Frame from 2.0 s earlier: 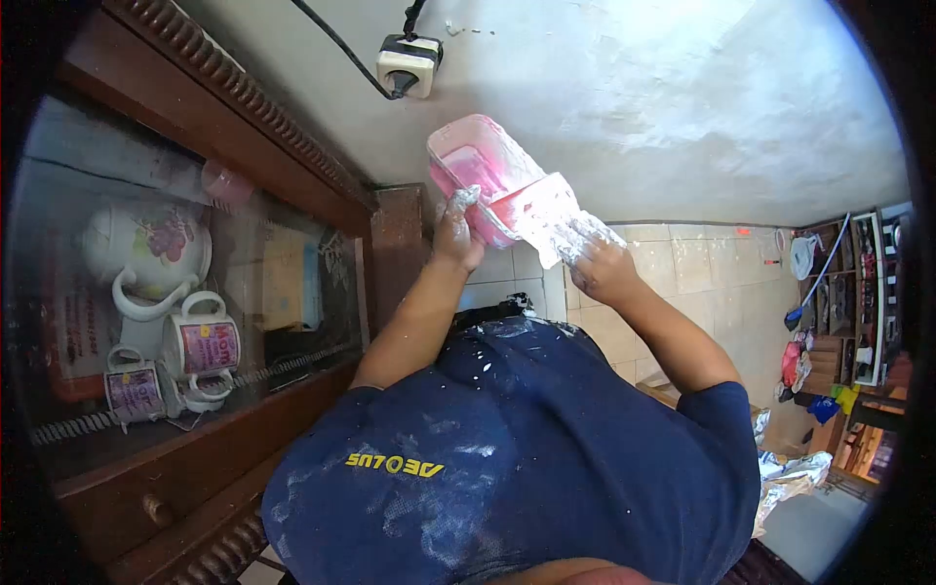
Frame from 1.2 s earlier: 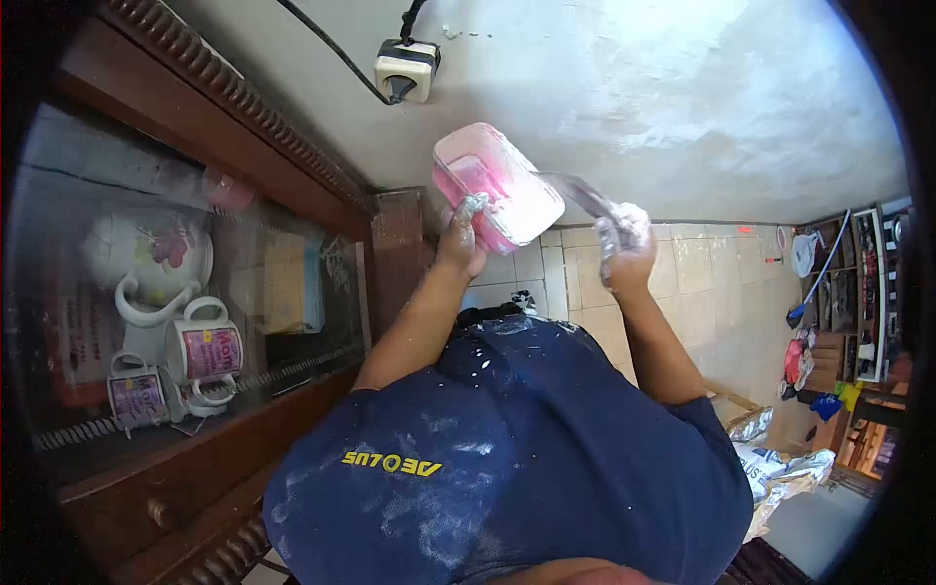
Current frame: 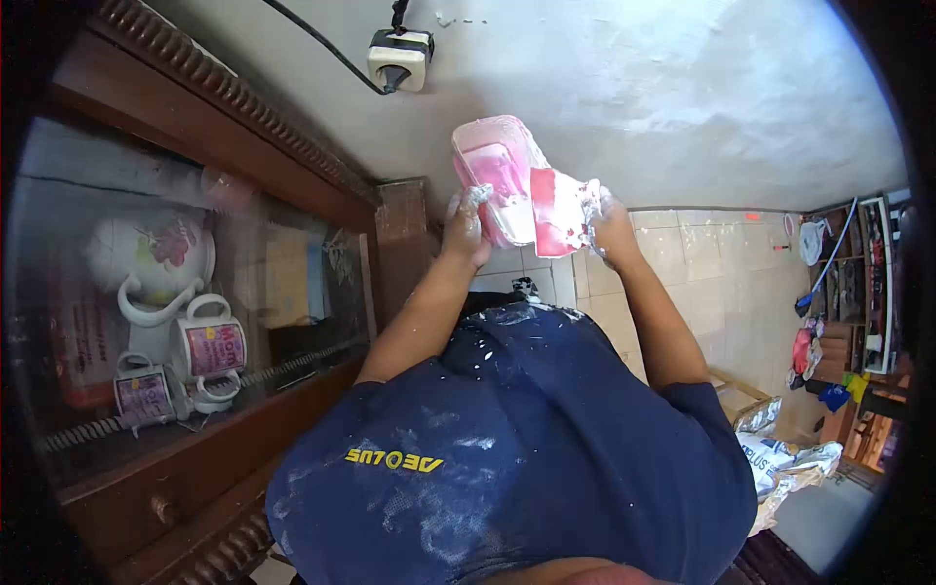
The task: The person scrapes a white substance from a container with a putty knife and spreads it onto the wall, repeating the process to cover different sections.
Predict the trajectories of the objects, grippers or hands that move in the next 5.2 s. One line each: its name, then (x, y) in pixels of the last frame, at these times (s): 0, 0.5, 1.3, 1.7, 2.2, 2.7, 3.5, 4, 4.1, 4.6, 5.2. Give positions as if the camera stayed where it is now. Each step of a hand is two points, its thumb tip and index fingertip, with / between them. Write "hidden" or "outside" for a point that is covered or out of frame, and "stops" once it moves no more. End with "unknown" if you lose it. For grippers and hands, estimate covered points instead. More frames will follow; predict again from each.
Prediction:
pink plastic container: (499, 178) (478, 166) (502, 167) (507, 177) (507, 187) (500, 184) (516, 185) (521, 189) (521, 188) (519, 181) (509, 178)
red putty knife: (563, 212) (626, 223) (584, 243) (597, 210) (564, 234) (554, 239) (610, 177) (747, 134) (752, 120) hidden hidden
left hand: (481, 191)/(492, 179) (455, 175)/(462, 160) (492, 191)/(478, 161) (501, 204)/(475, 163) (508, 209)/(475, 176) (506, 206)/(470, 181) (502, 198)/(493, 173) (501, 205)/(488, 182) (501, 205)/(490, 182) (487, 201)/(487, 178) (467, 199)/(485, 181)
right hand: (582, 205)/(580, 197) (613, 217)/(601, 229) (594, 213)/(586, 211) (621, 185)/(625, 181) (580, 204)/(588, 201) (562, 217)/(572, 222) (637, 206)/(612, 188) (775, 191)/(747, 140) (779, 165)/(759, 127) (805, 10)/(811, 16) unknown

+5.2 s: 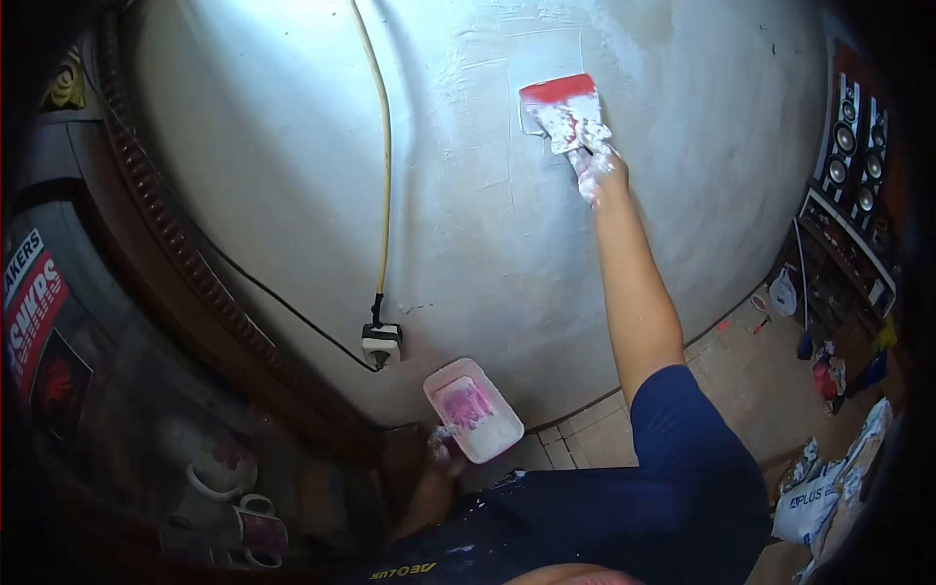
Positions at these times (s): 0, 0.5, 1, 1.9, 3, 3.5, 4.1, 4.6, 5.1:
pink plastic container: (472, 409) (474, 413) (483, 403) (566, 351) (544, 351) (528, 359) (525, 347) (510, 369) (510, 393)
red putty knife: (566, 114) (566, 122) (576, 162) (596, 349) (611, 344) (578, 360) (578, 316) (550, 264) (555, 254)
left hand: (445, 431)/(456, 415) (444, 434)/(452, 427) (463, 424)/(472, 405) (563, 369)/(554, 349) (545, 370)/(531, 357) (523, 376)/(513, 365) (519, 364)/(523, 353) (497, 390)/(502, 376) (495, 412)/(496, 394)
right hand: (583, 132)/(581, 126) (586, 144)/(583, 136) (589, 179)/(585, 171) (616, 358)/(614, 344) (652, 349)/(624, 347) (606, 366)/(593, 360) (599, 324)/(591, 308) (570, 276)/(567, 271) (567, 270)/(567, 266)

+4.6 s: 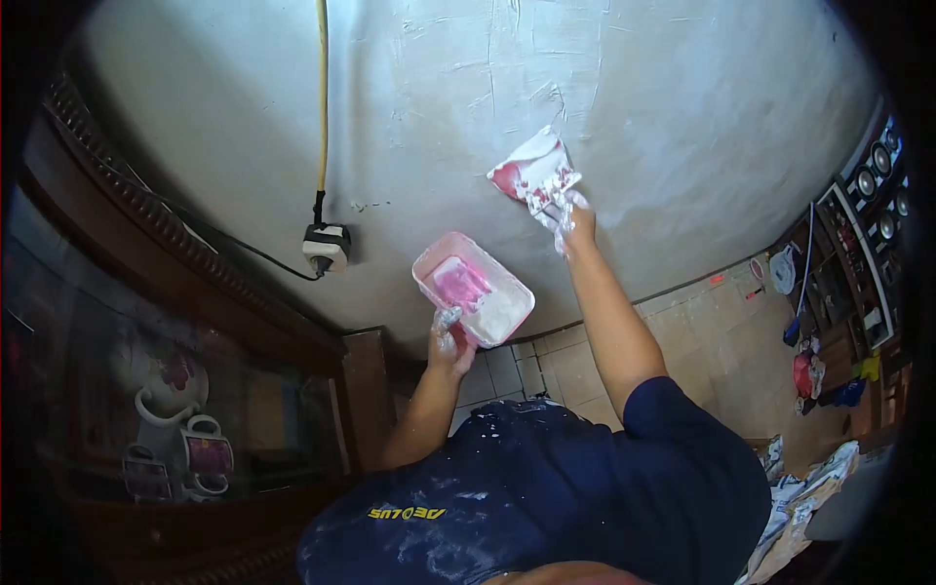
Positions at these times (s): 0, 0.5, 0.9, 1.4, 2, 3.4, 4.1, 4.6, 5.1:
pink plastic container: (472, 288) (470, 315) (463, 331) (467, 336) (467, 337) (466, 331) (464, 335) (459, 337) (467, 335)
red putty knife: (538, 171) (546, 161) (598, 114) (555, 120) (562, 84) (545, 16) outside outside (574, 183)
left hand: (454, 312)/(463, 295) (449, 337)/(454, 315) (442, 353)/(448, 329) (442, 357)/(449, 336) stops
right hand: (560, 190)/(557, 183) (557, 182)/(558, 177) (606, 145)/(618, 135) (553, 155)/(555, 158) (556, 124)/(558, 126) (542, 64)/(547, 66) (541, 50)/(548, 52) (619, 15)/(632, 15) (599, 201)/(600, 196)

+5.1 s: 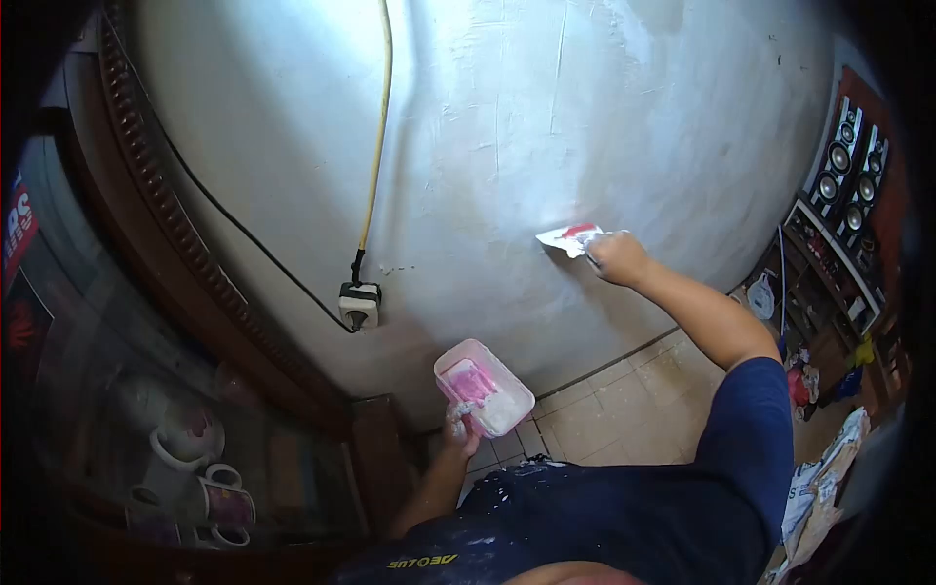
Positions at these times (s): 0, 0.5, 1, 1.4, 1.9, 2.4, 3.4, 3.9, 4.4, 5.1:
pink plastic container: (484, 388) (495, 387) (487, 388) (487, 390) (478, 381) (475, 388) (476, 385) (505, 366) (544, 339) (591, 312)
red putty knife: (573, 240) (585, 101) (583, 54) (541, 225) (558, 258) (546, 218) (551, 320) (535, 356) (583, 338) (624, 306)
left hand: (464, 408)/(470, 393) (481, 405)/(484, 390) (472, 405)/(476, 391) (469, 407)/(474, 394) (463, 401)/(467, 385) (461, 406)/(464, 392) (459, 404)/(465, 389) (497, 386)/(490, 359) (541, 356)/(525, 335) (595, 325)/(570, 309)
right hand: (595, 252)/(595, 248) (586, 137)/(586, 135) (600, 92)/(605, 80) (551, 260)/(551, 259) (584, 271)/(574, 255) (563, 231)/(559, 229) (574, 322)/(567, 310) (546, 373)/(550, 359) (596, 340)/(600, 336) (633, 312)/(640, 309)

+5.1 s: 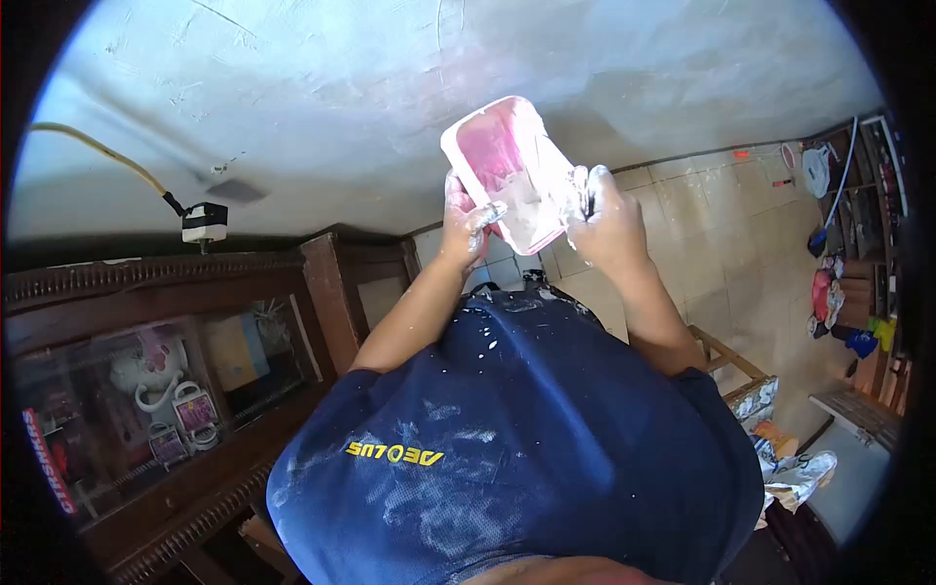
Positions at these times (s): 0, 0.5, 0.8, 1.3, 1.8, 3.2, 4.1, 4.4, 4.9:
pink plastic container: (506, 174) (502, 160) (495, 168) (441, 184) (336, 207) (315, 233) (319, 229) (321, 233) (326, 235)
red putty knife: (559, 181) (579, 174) (564, 186) (511, 216) (400, 226) (386, 4) (388, 26) outside outside
left hand: (500, 203)/(477, 162) (506, 193)/(477, 154) (500, 199)/(469, 162) (444, 218)/(422, 184) (338, 243)/(337, 208) (302, 264)/(314, 227) (303, 260)/(317, 224) (308, 262)/(318, 228) (312, 264)/(323, 231)
right hand: (573, 196)/(590, 192) (602, 183)/(602, 168) (594, 214)/(589, 200) (557, 217)/(538, 212) (425, 249)/(436, 197) (397, 34)/(405, 16) (405, 66)/(418, 36) (448, 22)/(450, 6) outside

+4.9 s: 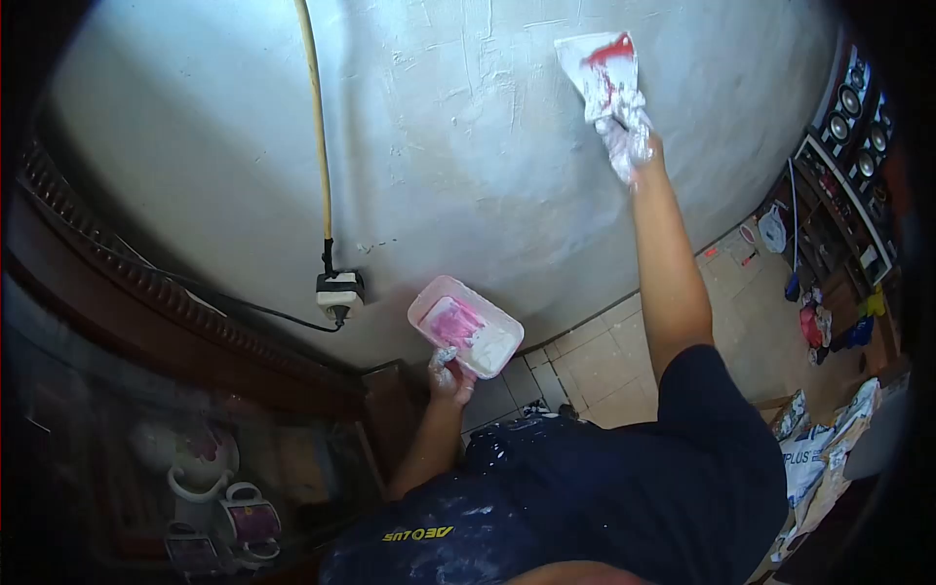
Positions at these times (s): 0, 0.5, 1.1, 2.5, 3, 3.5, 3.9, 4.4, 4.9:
pink plastic container: (465, 326) (454, 329) (446, 329) (438, 335) (458, 334) (462, 334) (470, 334) (479, 327) (469, 331)
red putty knife: (604, 76) (554, 169) (523, 237) (508, 264) (523, 115) (574, 9) (542, 233) outside (546, 188)
left hand: (452, 352)/(456, 325) (443, 355)/(447, 329) (432, 354)/(437, 327) (420, 360)/(432, 338) (440, 360)/(450, 336) (446, 356)/(455, 333) (455, 356)/(466, 330) (465, 352)/(475, 328) (454, 353)/(465, 327)
right hand: (618, 103)/(613, 92) (587, 180)/(575, 172) (546, 246)/(541, 236) (528, 266)/(528, 255) (535, 134)/(534, 122) (605, 46)/(588, 37) (556, 247)/(551, 238) outside (575, 204)/(563, 189)

